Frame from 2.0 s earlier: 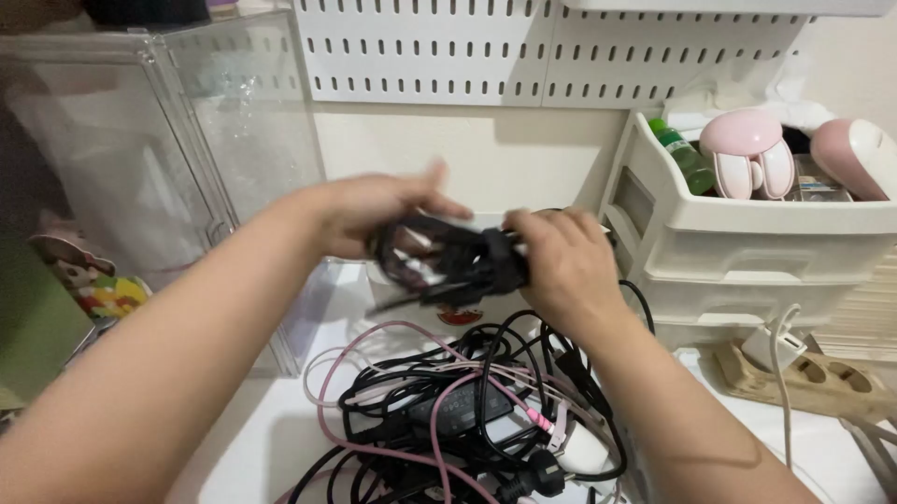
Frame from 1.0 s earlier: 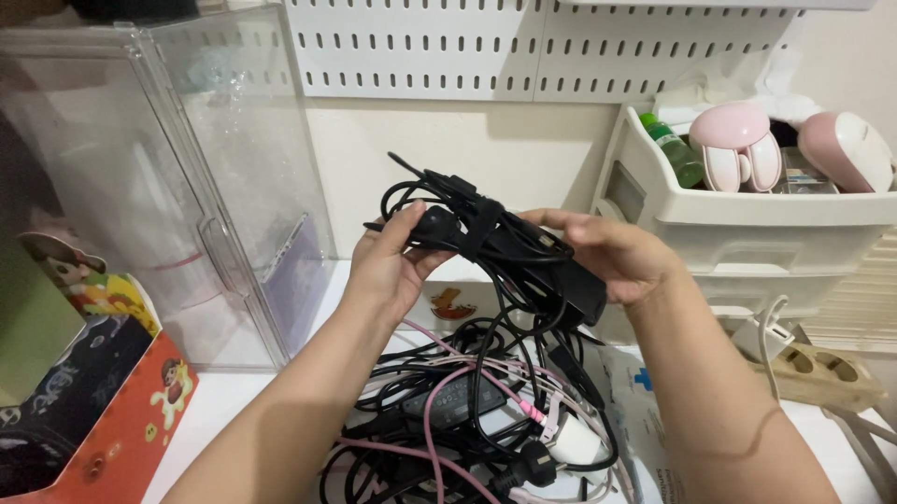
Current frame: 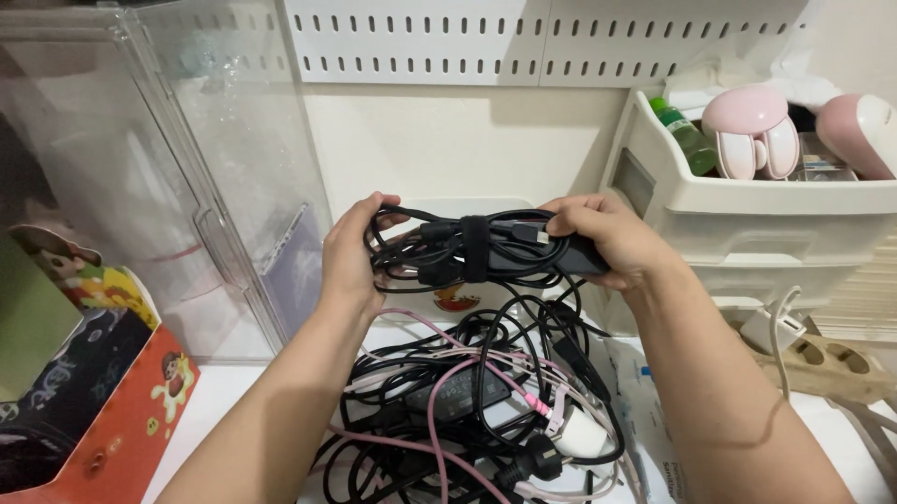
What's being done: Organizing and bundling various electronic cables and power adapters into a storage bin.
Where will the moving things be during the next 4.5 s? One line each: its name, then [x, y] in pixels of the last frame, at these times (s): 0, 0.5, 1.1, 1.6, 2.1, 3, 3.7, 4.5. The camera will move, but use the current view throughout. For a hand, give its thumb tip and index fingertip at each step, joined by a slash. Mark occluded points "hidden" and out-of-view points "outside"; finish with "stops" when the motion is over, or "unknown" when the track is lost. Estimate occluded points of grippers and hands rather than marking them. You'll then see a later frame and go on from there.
black power adapter bundled with strap: [484, 248] [475, 217] [451, 231] [447, 234] [436, 245] [433, 247] [372, 213] [379, 207]
left hand: [371, 197]/[392, 200] [361, 172]/[382, 193] [372, 241]/[358, 222] [372, 242]/[370, 237] [369, 242]/[359, 228] [367, 239]/[369, 232] stops
right hand: [555, 220]/[534, 226] [568, 163]/[544, 190] [486, 205]/[494, 205] [471, 219]/[496, 215] [476, 284]/[494, 224] [488, 271]/[491, 232] [395, 250]/[419, 238] [399, 241]/[407, 232]

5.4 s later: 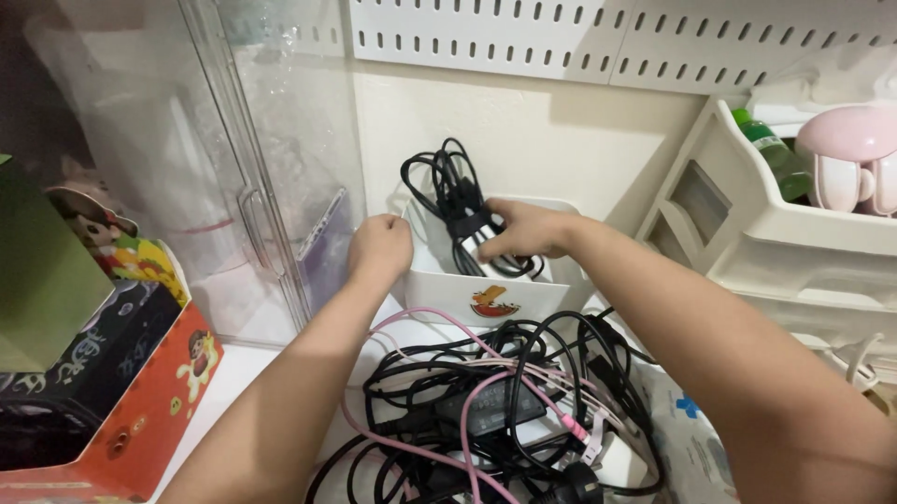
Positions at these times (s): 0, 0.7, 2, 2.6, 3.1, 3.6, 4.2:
black power adapter bundled with strap: [462, 213] [432, 209] [451, 207] stops
white and blue wet wipes pack: [684, 441] [684, 441] [684, 441] [684, 441] [684, 441] outside [798, 412]
pale pink flat cable: [530, 372] [530, 372] [553, 381] [591, 396] stops
pink cable with white charger: [465, 406] [465, 406] [476, 433] [451, 441] [465, 447] [504, 351] [443, 308]
left hand: [399, 221]/[403, 232] [392, 222]/[399, 229] [506, 398]/[501, 385] [442, 458]/[458, 442] [463, 468]/[494, 458] [544, 501]/[522, 459] [673, 448]/[635, 410]
right hand: [479, 258]/[479, 215] [419, 238]/[440, 267] [621, 448]/[613, 428] [586, 467]/[568, 426] [582, 454]/[560, 413] [739, 477]/[765, 464] [774, 423]/[802, 380]

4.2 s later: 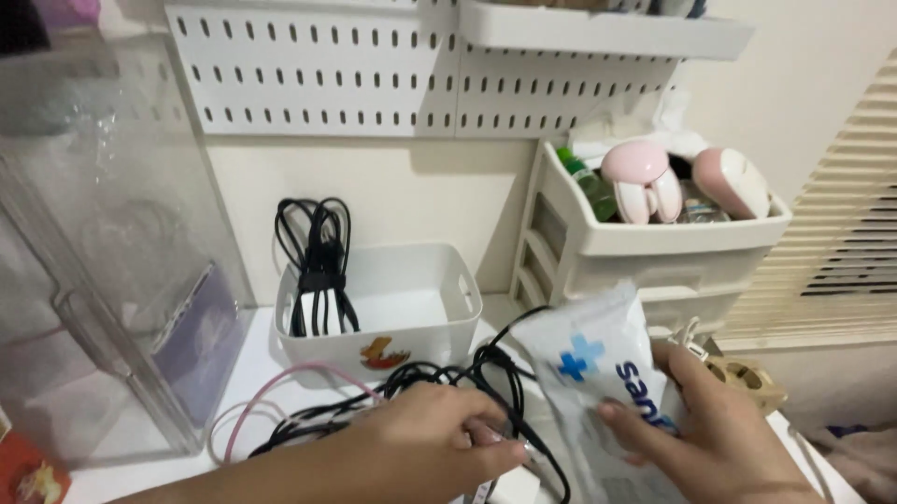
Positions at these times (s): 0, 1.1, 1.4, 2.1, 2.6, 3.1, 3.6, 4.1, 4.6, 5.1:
white and blue wet wipes pack: [610, 399] [620, 140] [611, 137] [615, 150] stops
pale pink flat cable: [401, 431] [401, 431] [401, 431] [401, 431] [413, 412] [376, 406] [359, 384] [366, 365] [376, 409] [376, 409]
pink cable with white charger: [301, 375] [301, 375] [301, 375] [301, 375] [346, 466] [305, 487] [320, 472] [316, 474] outside outside
left hand: [516, 457]/[494, 430] [560, 132]/[523, 132] [542, 133]/[529, 144] [409, 301]/[408, 298] [377, 436]/[387, 401] [346, 424]/[354, 399] [322, 384]/[322, 377] [352, 368]/[358, 322] outside outside
right hand: [607, 412]/[627, 370] [666, 112]/[715, 136] [685, 105]/[737, 120] [525, 269]/[524, 258] [481, 410]/[479, 401] outside [468, 475]/[468, 438] [401, 428]/[438, 377] outside outside

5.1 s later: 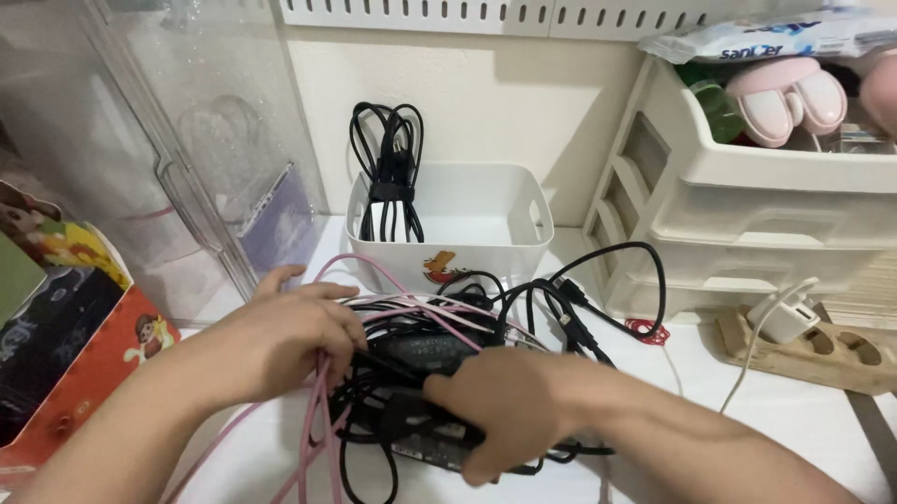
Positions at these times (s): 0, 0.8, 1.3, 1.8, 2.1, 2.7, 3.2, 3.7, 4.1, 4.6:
black power adapter with thick cord: [428, 353] [441, 345] [444, 355] [447, 365] [447, 365] [447, 365] [447, 365] [438, 370] [472, 317] [499, 295]
black Acer power adapter: [442, 437] [484, 268] [428, 381] [467, 438] [460, 453] stops
pale pink flat cable: [442, 308] hidden hidden [457, 304] [468, 315] [470, 368] [464, 404] [444, 412] [450, 367] [414, 350]
pink cable with white charger: [322, 385] [246, 310] [308, 373] [308, 373] [308, 373] [322, 343] [320, 319] [299, 321] [273, 311] [356, 320]
left hand: [317, 374]/[328, 389] [290, 299]/[316, 252] [287, 230]/[310, 243] [422, 327]/[429, 291] [444, 366]/[455, 298] [436, 381]/[445, 362] [397, 467]/[430, 419] [379, 453]/[402, 423] [378, 410]/[401, 361] [333, 300]/[334, 255]
right hand: [476, 480]/[455, 410] [529, 230]/[476, 239] [476, 373]/[419, 357] [511, 464]/[447, 442] [521, 447]/[476, 437] [492, 318]/[484, 300] [492, 336]/[487, 329] [457, 400]/[445, 358] [504, 359]/[493, 319] [519, 319]/[483, 281]

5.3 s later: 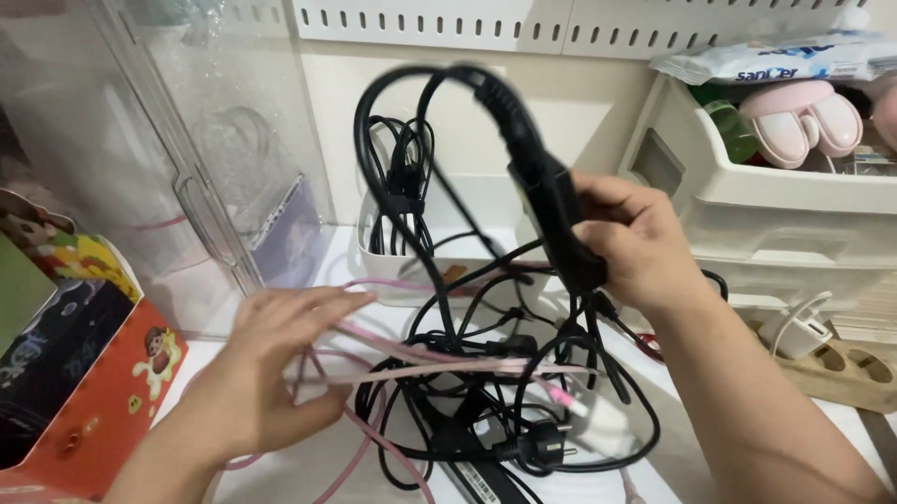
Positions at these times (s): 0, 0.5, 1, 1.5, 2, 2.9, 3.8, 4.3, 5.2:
black power adapter with thick cord: [563, 224] [618, 115] [574, 151] [529, 217] [513, 344] [510, 299] [492, 333] stops
black Acer power adapter: [469, 459] [486, 459] [491, 448] [433, 402] [392, 201] [243, 96] [511, 412] [479, 422] [479, 422]
pale pink flat cable: [428, 371] [479, 367] [479, 367] [479, 367] [479, 367] [479, 367] [581, 153] [638, 61] [620, 224]
pink cable with white charger: [357, 343] [384, 341] stops
left hand: [342, 389]/[366, 297] [484, 417]/[442, 291] [468, 467]/[464, 417] [419, 448]/[420, 366] [398, 104]/[363, 51] [107, 57]/[202, 47] [530, 497]/[543, 444] [559, 327]/[548, 286] [577, 327]/[573, 335]
right hand: [577, 238]/[551, 192] [644, 113]/[608, 79] [598, 163]/[593, 100] [534, 244]/[531, 184] [514, 327]/[489, 295] [509, 341]/[491, 304] [588, 130]/[592, 169] outside/[802, 48] [684, 103]/[668, 118]

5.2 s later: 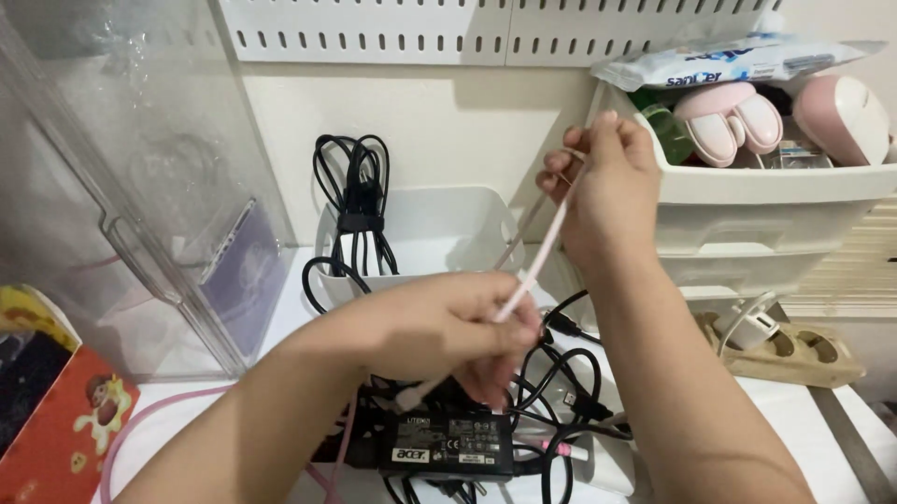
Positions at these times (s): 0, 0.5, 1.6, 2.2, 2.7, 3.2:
pale pink flat cable: [554, 231] [449, 222] [309, 190] [404, 217] [423, 210] [361, 214]
left hand: [526, 333]/[525, 341] [396, 209]/[400, 244] [274, 123]/[228, 44] [410, 200]/[434, 196] [370, 203]/[418, 249] [297, 145]/[394, 157]
right hand: [611, 109]/[599, 124] [524, 237]/[569, 211] [438, 299]/[409, 272] [442, 236]/[455, 236] [473, 182]/[466, 147] [409, 232]/[414, 157]

